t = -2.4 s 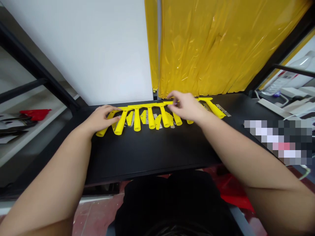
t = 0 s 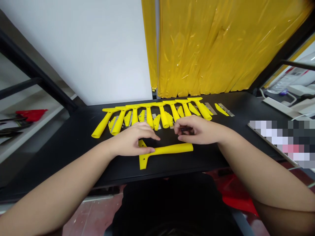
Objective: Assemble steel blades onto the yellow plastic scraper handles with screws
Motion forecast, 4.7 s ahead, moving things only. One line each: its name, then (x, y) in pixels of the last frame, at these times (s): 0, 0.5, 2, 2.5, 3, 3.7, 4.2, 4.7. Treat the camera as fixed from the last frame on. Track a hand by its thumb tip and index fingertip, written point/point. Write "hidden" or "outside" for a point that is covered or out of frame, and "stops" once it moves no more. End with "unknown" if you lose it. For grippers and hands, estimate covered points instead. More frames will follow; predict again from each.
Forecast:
yellow plastic scraper handle: (163, 150) (162, 150) (142, 165) (140, 149) (141, 148) stops
small screwdriver: (185, 130) (183, 133) (187, 137) stops
left hand: (155, 152)/(161, 143) (154, 156)/(159, 148) (145, 162)/(151, 151) (135, 154)/(147, 154) (139, 151)/(150, 148) (140, 150)/(154, 149) stops

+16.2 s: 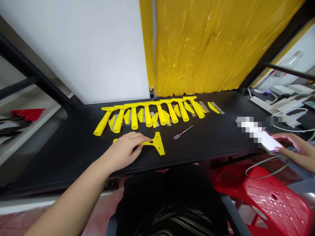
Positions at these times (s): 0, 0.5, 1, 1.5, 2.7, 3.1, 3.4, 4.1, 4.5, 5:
left hand: (142, 145)/(151, 142) (142, 145)/(151, 142) (142, 145)/(151, 142) (142, 145)/(151, 142) (142, 145)/(151, 142) (142, 145)/(151, 142) (142, 145)/(151, 142) (142, 144)/(151, 142) (142, 144)/(151, 143) (150, 145)/(149, 145)
right hand: (273, 146)/(271, 137) (273, 146)/(271, 137) (273, 146)/(272, 138) (273, 146)/(272, 138) (272, 146)/(271, 138) (274, 143)/(271, 137) (271, 142)/(270, 138) (270, 140)/(273, 134) (218, 147)/(211, 139) (181, 143)/(174, 143)

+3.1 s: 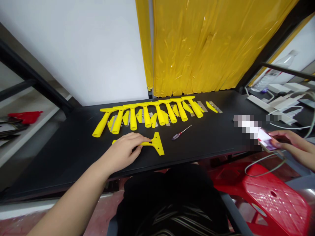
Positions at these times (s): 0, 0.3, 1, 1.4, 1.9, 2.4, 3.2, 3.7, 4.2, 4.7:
yellow plastic scraper handle: (141, 143) (141, 143) (141, 143) (141, 143) (145, 142) (152, 140) (145, 134) (151, 143) stops
small screwdriver: (181, 133) (181, 133) (181, 133) (181, 133) (180, 138) (178, 105) (220, 89) hidden hidden hidden
yellow plastic clamp plate: (211, 108) (211, 108) (211, 108) (211, 108) (211, 108) (211, 108) (211, 108) (211, 108) (210, 108) (204, 127)
left hand: (142, 145)/(150, 142) (141, 145)/(150, 143) (142, 145)/(150, 142) (141, 144)/(150, 143) (149, 145)/(148, 145) (159, 144)/(159, 144) (157, 124)/(154, 115) (161, 149)/(160, 141) stops
right hand: (272, 141)/(269, 135) (269, 140)/(267, 136) (268, 138)/(270, 131) (217, 146)/(210, 138) (180, 142)/(173, 143) (177, 101)/(179, 98) (214, 89)/(213, 92) (207, 104)/(210, 102) (207, 108)/(210, 108) (204, 128)/(202, 124)

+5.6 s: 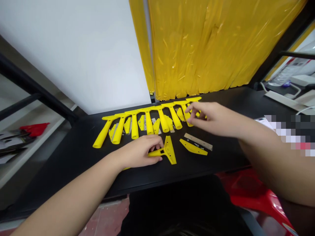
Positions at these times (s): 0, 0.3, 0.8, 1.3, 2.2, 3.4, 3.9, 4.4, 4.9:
yellow plastic scraper handle: (153, 153) (154, 152) (155, 151) (156, 150) (155, 151) (155, 145) (156, 145) stops
small screwdriver: (195, 113) (201, 107) (208, 131) (208, 129) (208, 129) hidden hidden hidden hidden
steel scraper blade: (199, 142) (199, 142) (199, 142) (197, 141) hidden (173, 138) (172, 138) (174, 138) (174, 140)
left hand: (162, 158)/(161, 152) (161, 157)/(161, 153) (163, 155)/(166, 151) (163, 154)/(166, 150) (162, 154)/(167, 147) (161, 147)/(168, 136) (161, 147)/(171, 138) (161, 148)/(174, 144) (160, 148)/(174, 145)
right hand: (186, 121)/(187, 116) (194, 112)/(198, 108) (203, 136)/(199, 132) (205, 162)/(198, 150) unknown

